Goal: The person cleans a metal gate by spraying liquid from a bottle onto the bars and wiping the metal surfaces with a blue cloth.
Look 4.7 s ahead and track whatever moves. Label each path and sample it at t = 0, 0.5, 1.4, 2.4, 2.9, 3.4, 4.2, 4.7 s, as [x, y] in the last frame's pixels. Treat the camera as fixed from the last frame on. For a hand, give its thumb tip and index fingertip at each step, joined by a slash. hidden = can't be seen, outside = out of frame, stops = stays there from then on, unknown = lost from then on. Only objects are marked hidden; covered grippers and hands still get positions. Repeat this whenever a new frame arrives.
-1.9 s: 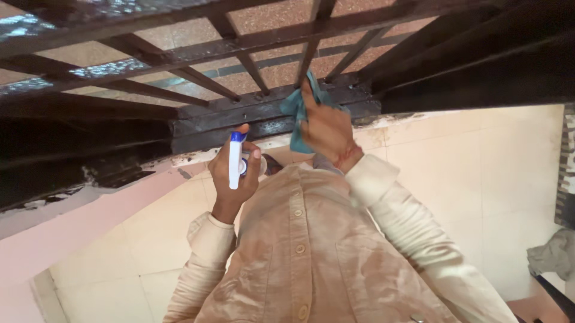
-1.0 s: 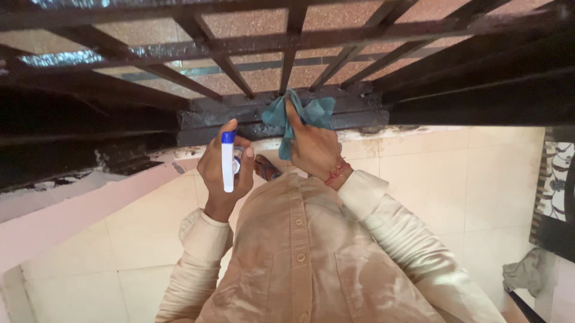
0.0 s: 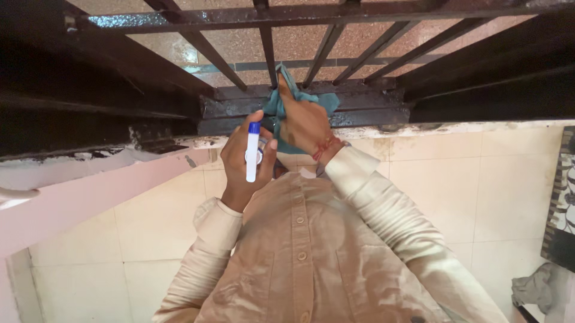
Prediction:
clear spray bottle with white and blue trigger head: [255, 154] [254, 156] [253, 151] [250, 157] [250, 158] [249, 160] [241, 159] [236, 169]
blue cloth: [293, 106] [297, 109] [298, 110] [303, 112] [291, 110] [274, 104] [269, 115] [317, 120]
left hand: [273, 139]/[260, 113] [272, 139]/[259, 114] [272, 136]/[259, 110] [269, 135]/[251, 111] [268, 141]/[248, 116] [267, 143]/[245, 118] [259, 143]/[237, 118] [252, 152]/[232, 129]
right hand: [286, 125]/[282, 73] [286, 132]/[283, 91] [275, 135]/[281, 84] [298, 130]/[281, 88] [291, 127]/[277, 95] [265, 120]/[243, 80] [281, 134]/[266, 111] [316, 135]/[326, 102]

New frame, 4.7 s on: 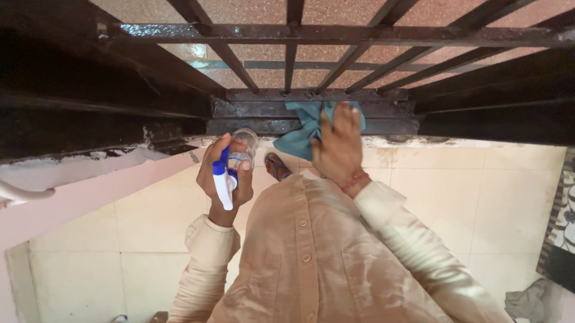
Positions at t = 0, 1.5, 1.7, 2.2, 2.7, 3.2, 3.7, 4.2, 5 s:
clear spray bottle with white and blue trigger head: [230, 174] [237, 166] [232, 166] [231, 166] [236, 189] [243, 177] [251, 182] [239, 168] [235, 158]
blue cloth: [314, 126] [380, 120] [382, 123] [327, 121] [259, 111] [344, 112] [350, 120] [301, 108] [358, 119]
left hand: [247, 157]/[227, 134] [255, 147]/[233, 123] [250, 147]/[227, 124] [248, 149]/[224, 125] [254, 180]/[227, 151] [261, 159]/[239, 132] [270, 164]/[254, 138] [257, 152]/[236, 125] [254, 142]/[234, 116]
right hand: [313, 140]/[324, 108] [356, 149]/[367, 127] [356, 152]/[377, 131] [326, 154]/[326, 146] [263, 143]/[251, 131] [332, 135]/[338, 132] [341, 142]/[357, 116] [304, 133]/[296, 113] [358, 146]/[352, 125]

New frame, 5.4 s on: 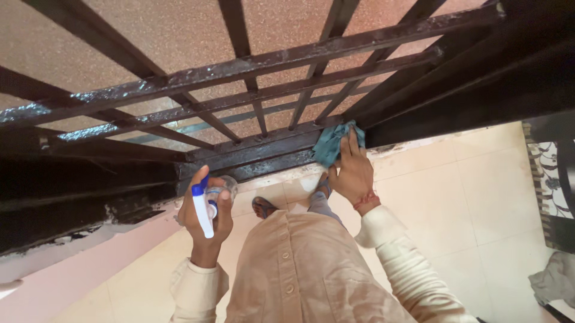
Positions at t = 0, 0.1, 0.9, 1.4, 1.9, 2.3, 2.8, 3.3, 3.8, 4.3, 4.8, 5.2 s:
clear spray bottle with white and blue trigger head: [210, 205] [215, 207] [255, 201] [291, 190] [316, 194] [334, 197] [349, 180] [357, 174] [314, 183] [287, 189] [276, 193] [265, 187]
blue cloth: [336, 142] [335, 139] [328, 145] [343, 147] [355, 169] [346, 185] [348, 206] [360, 202] [376, 155] [371, 157] [371, 162] [359, 157]
left hand: [226, 188]/[204, 169] [231, 191]/[212, 170] [276, 188]/[264, 161] [305, 178]/[297, 152] [318, 191]/[319, 153] [341, 201]/[344, 168] [372, 184]/[361, 169] [373, 177]/[367, 149] [321, 183]/[311, 158] [297, 178]/[286, 160] [287, 172]/[270, 153] [278, 168]/[260, 150]
right hand: [334, 166]/[344, 134] [333, 161]/[344, 129] [328, 172]/[335, 156] [337, 164]/[346, 154] [351, 190]/[357, 182] [347, 206]/[350, 197] [351, 214]/[357, 209] [363, 206]/[363, 194] [361, 181]/[372, 154] [361, 178]/[372, 154] [360, 191]/[362, 165] [367, 180]/[377, 153]

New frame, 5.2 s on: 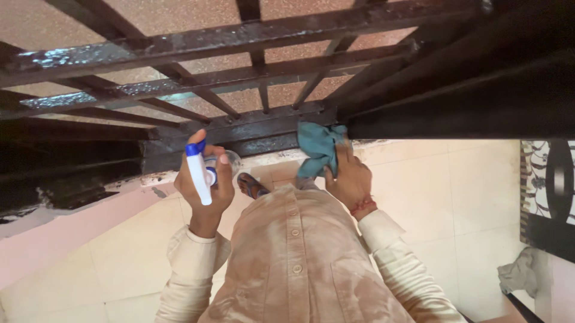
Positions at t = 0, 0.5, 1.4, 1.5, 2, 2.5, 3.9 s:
blue cloth: [320, 147] [315, 155] [308, 156] [323, 148] [328, 124] [325, 127] [236, 130]
left hand: [222, 153]/[202, 132] [230, 150]/[211, 128] [229, 153]/[209, 132] [229, 152]/[209, 130] [231, 152]/[211, 131] [232, 150]/[213, 126] [225, 155]/[206, 132]
right hand: [326, 170]/[338, 143] [308, 181]/[308, 156] [313, 169]/[314, 150] [328, 163]/[331, 142] [309, 163]/[324, 135] [315, 161]/[322, 137] [244, 171]/[232, 148]

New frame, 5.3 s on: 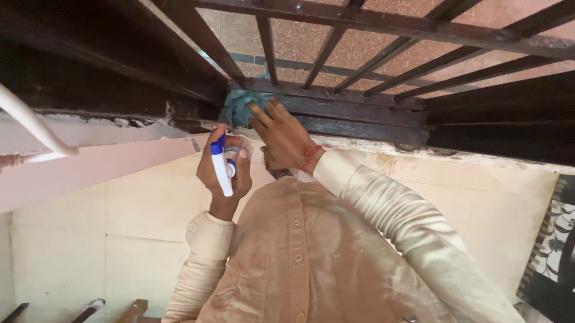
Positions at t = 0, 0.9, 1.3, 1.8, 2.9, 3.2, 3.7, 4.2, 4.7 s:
clear spray bottle with white and blue trigger head: [226, 165] [228, 155] [229, 152] [229, 153] [236, 155] [241, 155] [255, 160] stops
blue cloth: [248, 106] [361, 123] [369, 132] [343, 132] [353, 133] [396, 139] [391, 137] [326, 125] [286, 125]
left hand: [242, 147]/[222, 125] [246, 136]/[223, 113] [248, 135]/[228, 112] [249, 137]/[228, 113] [254, 141]/[238, 115] [256, 142]/[243, 116] [265, 148]/[258, 118] stops
right hand: [266, 153]/[252, 121] [343, 153]/[357, 135] [365, 148]/[375, 135] [327, 148]/[337, 135] [350, 143]/[358, 139] [397, 146]/[402, 138] [381, 147]/[388, 136] [320, 144]/[316, 129] [290, 140]/[283, 128]

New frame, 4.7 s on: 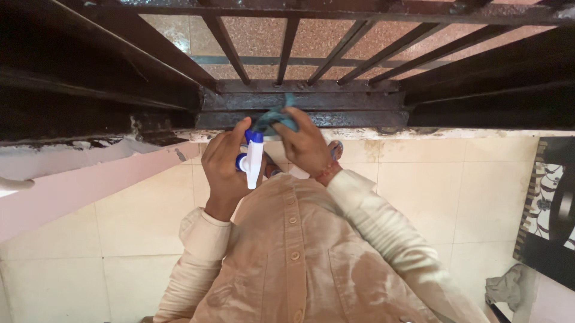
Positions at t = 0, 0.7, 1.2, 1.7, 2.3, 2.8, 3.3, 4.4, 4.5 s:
clear spray bottle with white and blue trigger head: [251, 161] [247, 164] [239, 165] [232, 164] [244, 162] [261, 153] [259, 147] stops
blue cloth: [277, 120] [380, 120] [306, 114] [266, 119] [343, 101] [354, 98] [347, 101] [319, 112] [352, 108]
left hand: [257, 150]/[247, 119] [258, 149]/[248, 122] [257, 148]/[242, 122] [250, 146]/[235, 121] [253, 147]/[245, 119] [267, 159]/[266, 124] [266, 153]/[265, 128] [265, 154]/[262, 130] [263, 154]/[259, 130]
right hand: [283, 135]/[274, 124] [369, 132]/[379, 121] [295, 139]/[298, 122] [278, 137]/[269, 127] [330, 130]/[340, 109] [324, 124]/[344, 100] [316, 127]/[335, 105] [309, 141]/[318, 117] [323, 133]/[337, 108]

